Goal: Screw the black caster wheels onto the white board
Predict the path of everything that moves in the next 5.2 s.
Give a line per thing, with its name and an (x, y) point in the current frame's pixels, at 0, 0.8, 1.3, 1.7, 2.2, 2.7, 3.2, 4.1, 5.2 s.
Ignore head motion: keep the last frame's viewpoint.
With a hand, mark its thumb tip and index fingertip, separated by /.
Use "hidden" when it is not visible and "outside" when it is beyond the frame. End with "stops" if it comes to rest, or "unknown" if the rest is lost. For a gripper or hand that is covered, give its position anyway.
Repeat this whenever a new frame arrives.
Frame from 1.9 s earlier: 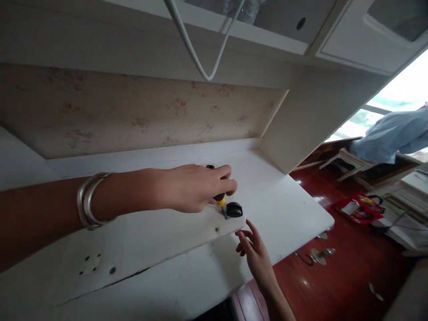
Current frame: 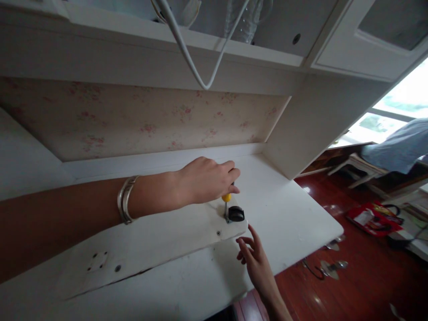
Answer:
left hand: (239, 189)/(230, 178) (220, 195)/(221, 189) (237, 186)/(237, 185) (230, 185)/(220, 183) (221, 196)/(227, 192) (220, 195)/(227, 192) (217, 190)/(226, 187) (222, 198)/(228, 190) (226, 193)/(217, 188)

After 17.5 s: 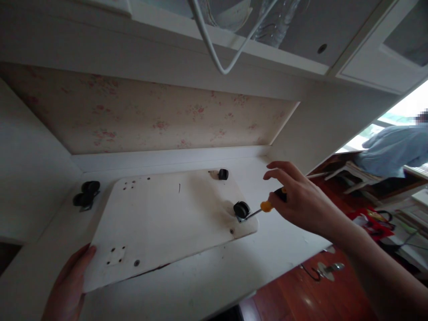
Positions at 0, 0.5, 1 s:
yellow and black screwdriver: (267, 206) (273, 210) (276, 227)
right hand: (271, 190)/(264, 180) (280, 193)/(272, 189) (291, 210)/(292, 211)

